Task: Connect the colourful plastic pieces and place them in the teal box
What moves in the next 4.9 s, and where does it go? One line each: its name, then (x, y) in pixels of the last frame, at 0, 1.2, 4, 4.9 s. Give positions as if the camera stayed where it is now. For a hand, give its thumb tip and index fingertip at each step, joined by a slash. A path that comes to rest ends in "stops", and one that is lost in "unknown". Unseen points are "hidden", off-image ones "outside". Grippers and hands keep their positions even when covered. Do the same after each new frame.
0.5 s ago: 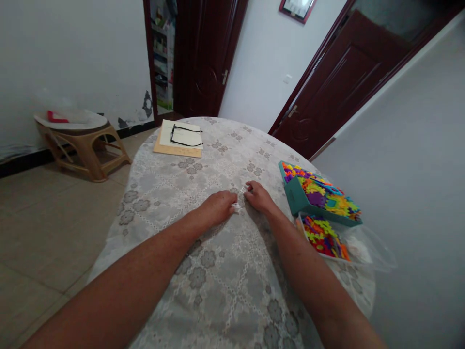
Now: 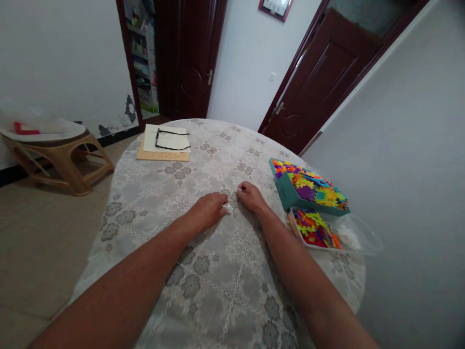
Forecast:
clear round plastic bowl: (356, 236) (356, 236) (356, 236) (378, 223)
left hand: (223, 210)/(226, 209) (233, 205)/(230, 195) (287, 246)/(299, 241) (238, 210)/(241, 211)
right hand: (239, 193)/(238, 193) (229, 211)/(224, 195) (369, 253)/(369, 242) (381, 250)/(371, 241)

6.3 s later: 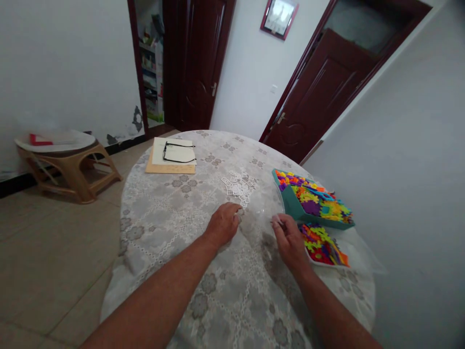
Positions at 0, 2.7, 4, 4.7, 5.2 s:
clear round plastic bowl: (262, 208) (262, 234) (163, 195) (160, 191) (157, 195)
clear rectangular plastic tray: (333, 249) (333, 249) (333, 249) (323, 246) (318, 263)
pile of colourful plastic pieces: (323, 246) (323, 246) (323, 246) (313, 242) (306, 254)
right hand: (276, 223)/(274, 221) (283, 258)/(279, 256) (372, 270)/(365, 256) (357, 274)/(353, 272) (366, 312)/(351, 304)

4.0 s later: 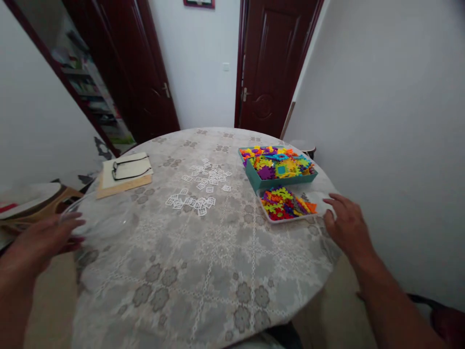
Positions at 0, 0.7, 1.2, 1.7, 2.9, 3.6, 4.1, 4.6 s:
clear rectangular plastic tray: (295, 206) (297, 205) (289, 222) (251, 226) (207, 191) (229, 177) (300, 230) (305, 215)
pile of colourful plastic pieces: (286, 205) (287, 204) (278, 218) (245, 219) (200, 184) stops
left hand: (85, 209)/(87, 215) (76, 205)/(80, 212) (120, 229)/(128, 226) (167, 216)/(175, 217) (156, 218)/(164, 217) (159, 217)/(165, 216) (162, 216)/(164, 215) unknown
right hand: (326, 211)/(320, 201) (326, 217)/(325, 217) (331, 248)/(319, 246) (287, 252)/(280, 252) (217, 174)/(225, 178) (259, 212)/(264, 210) (340, 236)/(332, 236) (338, 225)/(326, 218)

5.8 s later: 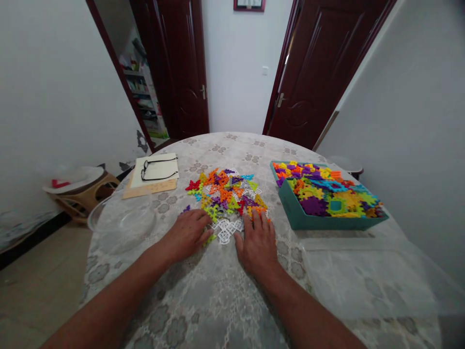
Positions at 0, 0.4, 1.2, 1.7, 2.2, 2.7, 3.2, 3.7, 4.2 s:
left hand: (211, 230)/(211, 226) (228, 219)/(231, 207) (218, 216)/(219, 204) (205, 208)/(201, 198) (217, 208)/(216, 201) (223, 238)/(230, 225) (240, 244)/(243, 230) (251, 255)/(255, 251) (248, 252)/(251, 251)
right hand: (237, 233)/(245, 215) (229, 242)/(229, 225) (231, 240)/(232, 225) (232, 241)/(232, 225) (232, 237)/(235, 222) (241, 258)/(231, 243) (384, 221)/(374, 207) (355, 221)/(360, 219) (360, 221)/(367, 219)

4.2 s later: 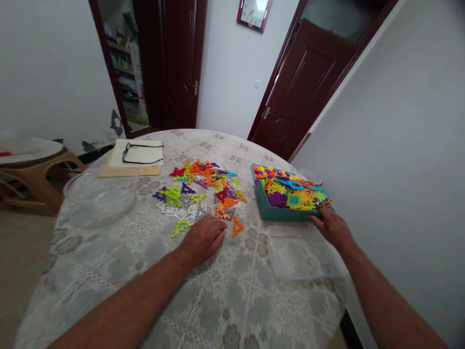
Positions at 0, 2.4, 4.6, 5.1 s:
teal box: (291, 203) (220, 187) hidden (226, 158)
left hand: (224, 233)/(227, 233) (184, 190)/(172, 177) (176, 185)/(174, 178) (181, 187)/(177, 179)
right hand: (311, 216)/(316, 216) (228, 156)/(236, 159) unknown

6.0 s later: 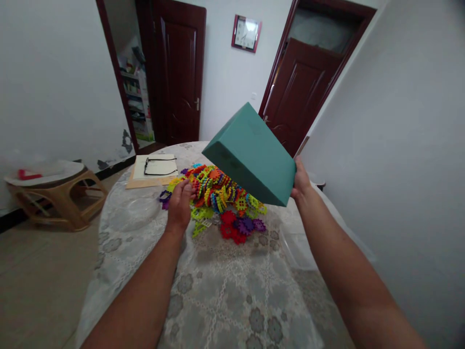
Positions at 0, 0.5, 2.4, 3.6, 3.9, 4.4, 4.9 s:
teal box: (251, 155) (252, 216) (312, 203) (303, 206) stops
pile of colourful plastic pieces: (215, 197) (215, 197) (215, 197) (213, 189) (206, 192) (200, 192) (202, 191)
left hand: (189, 185)/(191, 181) (197, 185)/(207, 206) (237, 227)/(240, 227) (210, 204)/(199, 186) (204, 202)/(189, 187) (205, 206)/(195, 194) (201, 202)/(193, 195)
right hand: (298, 156)/(279, 160) (300, 210)/(294, 182) (327, 216)/(322, 214) (238, 185)/(235, 174) (212, 178)/(219, 171) (220, 176)/(224, 180) (217, 209)/(219, 207)

